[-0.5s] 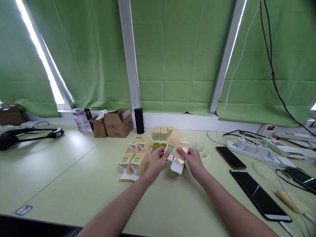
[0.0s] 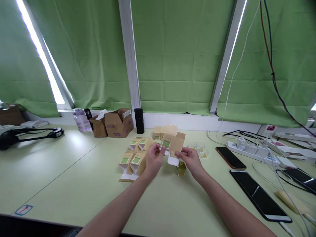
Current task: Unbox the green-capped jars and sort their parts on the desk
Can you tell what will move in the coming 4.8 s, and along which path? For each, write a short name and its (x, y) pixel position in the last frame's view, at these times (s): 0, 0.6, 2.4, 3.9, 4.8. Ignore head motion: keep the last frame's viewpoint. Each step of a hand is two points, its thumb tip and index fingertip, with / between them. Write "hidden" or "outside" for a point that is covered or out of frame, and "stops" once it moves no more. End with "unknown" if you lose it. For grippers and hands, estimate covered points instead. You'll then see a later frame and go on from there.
tan paper carton with green label: (173, 142) (179, 151) (194, 135) stops
green square jar cap: (182, 167) (182, 167) (182, 167) (178, 159) (179, 154)
clear square jar body: (182, 173) (182, 173) (182, 173) (179, 165) (182, 155)
left hand: (166, 146)/(162, 151) (167, 157)/(172, 159) (168, 147)/(167, 149) (178, 165)/(175, 156) (174, 153)/(175, 150)
right hand: (175, 152)/(174, 150) (180, 150)/(180, 146) (200, 132)/(203, 131) (181, 159)/(180, 154) (185, 156)/(180, 154)

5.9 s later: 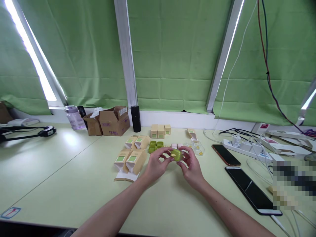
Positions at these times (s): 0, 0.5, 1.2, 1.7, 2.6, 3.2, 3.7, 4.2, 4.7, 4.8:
green square jar cap: (176, 155) (174, 157) (172, 155) (159, 147) (159, 146) (159, 147) (160, 147) (168, 155) (173, 154) (176, 151)
clear square jar body: (179, 156) (176, 161) (176, 159) (178, 154) (201, 155) (201, 155) (202, 156) stops
white inner jar cup: hidden hidden hidden (164, 147) (163, 147) (164, 147) (166, 147) (172, 157) (178, 154) (181, 152)
small yellow loop handle: (173, 155) (171, 157) (169, 154) hidden hidden hidden hidden hidden (168, 152) (170, 149)
left hand: (173, 157)/(173, 150) (172, 156)/(174, 155) (168, 153)/(169, 155) (158, 142)/(157, 145) (158, 142)/(156, 146) (158, 142)/(157, 146) (161, 146)/(159, 149) (168, 152)/(164, 156) (168, 148)/(167, 157) (167, 148)/(166, 157)
right hand: (178, 161)/(180, 150) (176, 164)/(174, 152) (175, 162)/(176, 150) (181, 159)/(179, 149) (212, 157)/(207, 159) (212, 158)/(207, 158) (199, 149)/(194, 144) (178, 161)/(171, 152) (179, 157)/(176, 150) (181, 154)/(179, 148)

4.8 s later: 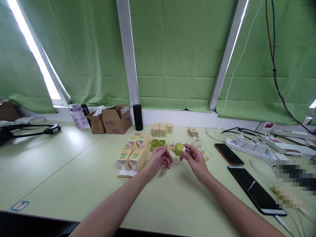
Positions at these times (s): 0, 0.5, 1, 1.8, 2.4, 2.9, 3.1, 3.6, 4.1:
green square jar cap: (179, 149) (179, 152) (175, 152) (175, 155) (175, 155) (175, 154) stops
white inner jar cup: (184, 151) (184, 152) (179, 154) (179, 155) (178, 156) (178, 155) (179, 154) (180, 153) (181, 152)
left hand: (169, 146)/(168, 155) (168, 145)/(167, 150) (175, 153)/(175, 147) (176, 156)/(178, 151) (174, 157)/(178, 152) (173, 157)/(179, 152) (174, 155)/(178, 152) (179, 159)/(178, 149) (180, 158)/(179, 148)
right hand: (183, 152)/(181, 147) (184, 151)/(181, 150) (180, 157)/(178, 150) (179, 158)/(176, 150) (180, 159)/(175, 150) (180, 158)/(175, 149) (180, 158)/(176, 150) (180, 155)/(178, 150) (181, 153)/(179, 149)

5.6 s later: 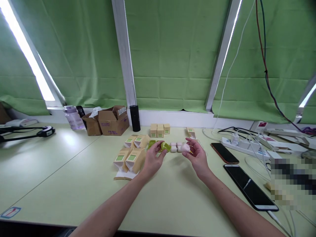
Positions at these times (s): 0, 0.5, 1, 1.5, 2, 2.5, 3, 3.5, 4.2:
green square jar cap: (165, 146) (165, 146) (165, 146) (165, 147) (171, 150) (175, 154) (177, 154) stops
white inner jar cup: (186, 148) (183, 149) (181, 153) (181, 152) (182, 155) (182, 155) (182, 155) hidden hidden
left hand: (167, 150)/(164, 142) (167, 149)/(164, 142) (167, 150)/(164, 142) (167, 150)/(164, 142) (174, 157)/(168, 147) (178, 163)/(170, 149) (175, 160)/(170, 149) (173, 157)/(172, 153) (172, 158)/(172, 152)
right hand: (182, 151)/(186, 139) (186, 153)/(181, 148) (186, 155)/(180, 153) (187, 155)/(181, 149) (175, 159)/(175, 149) stops

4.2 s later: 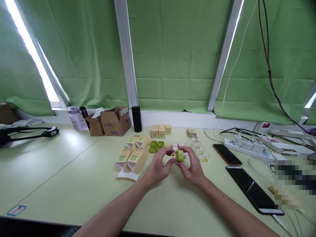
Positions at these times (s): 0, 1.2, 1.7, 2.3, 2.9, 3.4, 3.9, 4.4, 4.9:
right hand: (178, 161)/(179, 150) (177, 163)/(176, 152) (179, 158)/(177, 149) (179, 160)/(178, 148) (182, 159)/(176, 153) (182, 157)/(177, 157) (182, 157)/(179, 160) stops

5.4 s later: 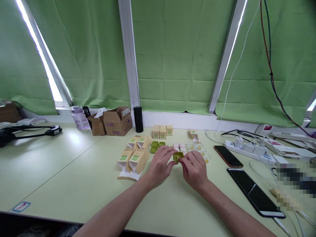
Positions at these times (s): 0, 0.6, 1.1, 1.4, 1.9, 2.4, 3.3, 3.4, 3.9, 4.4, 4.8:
green square jar cap: (178, 157) (164, 143) (162, 142) (163, 142) (162, 142) (161, 143) (162, 154) (162, 155) stops
small yellow loop handle: (178, 158) (175, 156) (171, 154) stops
left hand: (175, 160)/(179, 152) (163, 148)/(162, 139) (161, 147)/(159, 138) (162, 147)/(159, 138) (162, 146)/(158, 138) (158, 141)/(161, 145) (157, 157)/(159, 164) (157, 159)/(158, 165) (155, 160)/(158, 165) (156, 159)/(158, 163) (152, 154)/(158, 152)
right hand: (182, 159)/(180, 163) (180, 158)/(177, 160) (173, 155)/(172, 157) (173, 154)/(172, 155) (172, 155)/(172, 155) (169, 174)/(167, 175) stops

